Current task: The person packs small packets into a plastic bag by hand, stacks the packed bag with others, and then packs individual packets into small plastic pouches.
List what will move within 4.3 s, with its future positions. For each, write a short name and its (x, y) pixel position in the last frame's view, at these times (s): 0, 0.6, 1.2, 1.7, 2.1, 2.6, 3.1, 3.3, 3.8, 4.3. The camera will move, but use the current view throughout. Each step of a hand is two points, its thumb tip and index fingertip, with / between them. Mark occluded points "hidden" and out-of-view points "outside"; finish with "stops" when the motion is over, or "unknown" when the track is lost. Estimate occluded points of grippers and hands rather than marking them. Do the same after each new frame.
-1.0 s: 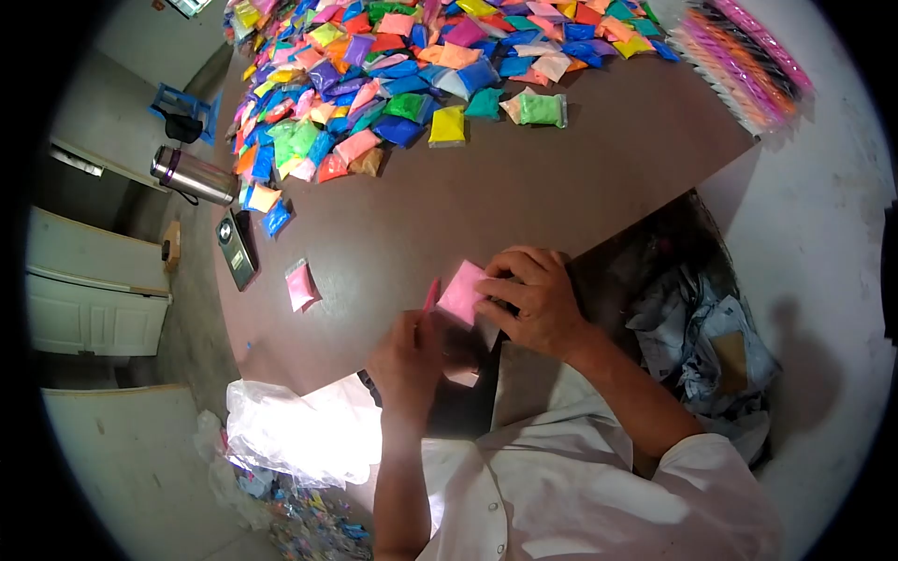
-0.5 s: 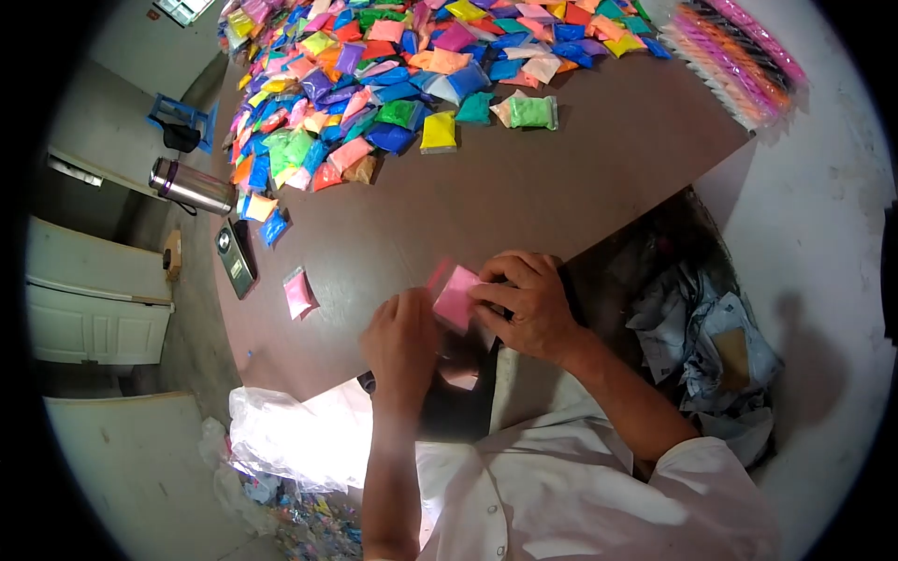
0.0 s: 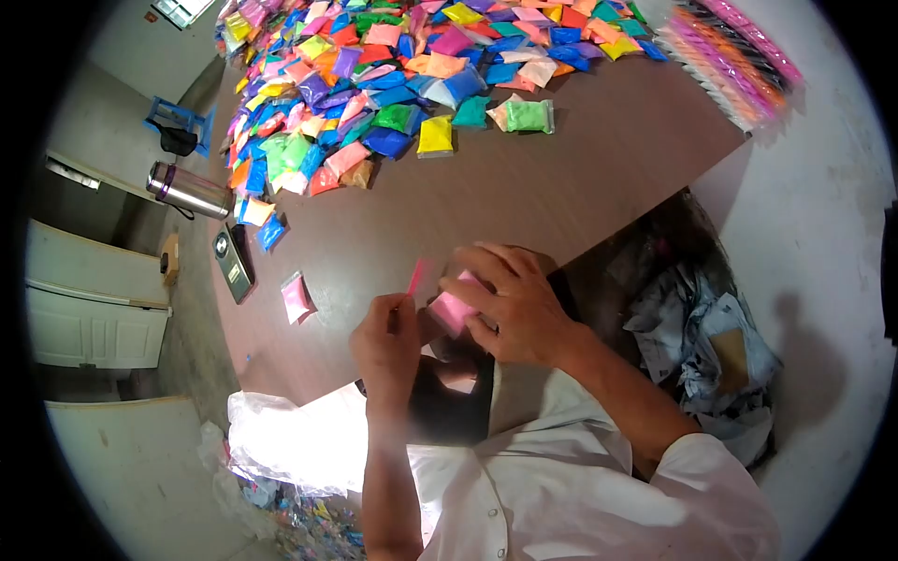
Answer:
pink clay packet in clear pouch: (455, 304) (642, 249) (545, 268) (432, 308) (429, 317) (429, 320) (430, 318) (428, 314) (426, 314) (384, 332)
pink plastic sculpting knife: (414, 285) (571, 300) (456, 331) (370, 346) (428, 330) (437, 328) (446, 350) (407, 352) (301, 359) (302, 369)
left hand: (405, 299)/(402, 301) (556, 310)/(555, 301) (447, 351)/(444, 336) (361, 362)/(358, 360) (410, 347)/(407, 344) (420, 347)/(417, 352) (425, 371)/(422, 371) (392, 369)/(392, 369) (300, 367)/(292, 362) (370, 330)/(383, 331)
right hand: (469, 317)/(454, 288) (639, 271)/(652, 244) (544, 288)/(554, 253) (439, 324)/(437, 297) (442, 312)/(433, 295) (444, 311)/(437, 299) (446, 308)/(435, 297) (446, 312)/(436, 293) (444, 337)/(433, 307) (394, 332)/(393, 310)

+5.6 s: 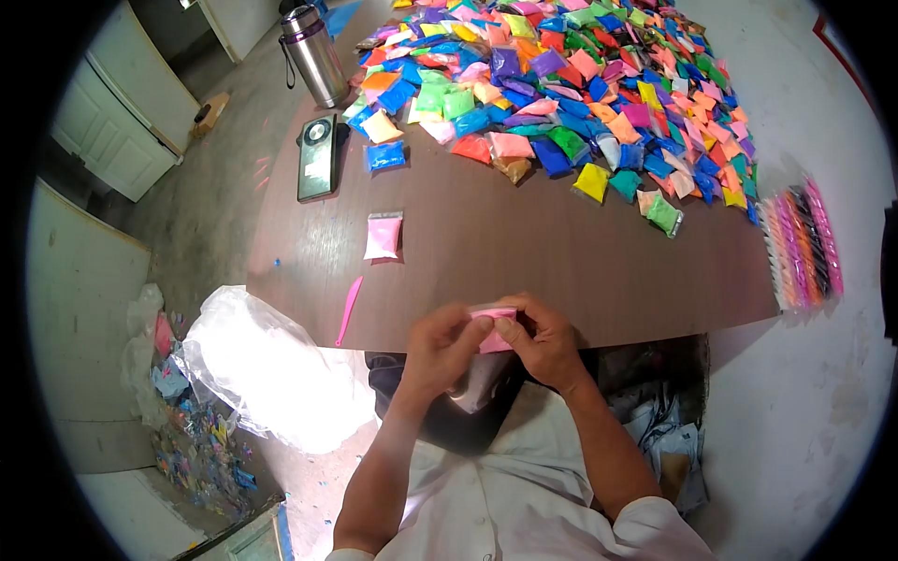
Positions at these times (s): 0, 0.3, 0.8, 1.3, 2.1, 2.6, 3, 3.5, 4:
pink clay packet in clear pouch: (492, 328) (497, 321) (498, 317) (502, 310) (502, 310) (498, 325) (494, 341) stops
left hand: (485, 320)/(482, 329) (492, 324)/(492, 320) (500, 326)/(500, 320) (498, 328)/(495, 326) (493, 322)/(496, 324) (487, 320)/(490, 322) stops
right hand: (501, 322)/(496, 312) (506, 318)/(501, 306) (509, 312)/(503, 302) (509, 312)/(506, 295) (511, 315)/(516, 316) (510, 314)/(504, 308) (500, 322)/(497, 316) stops

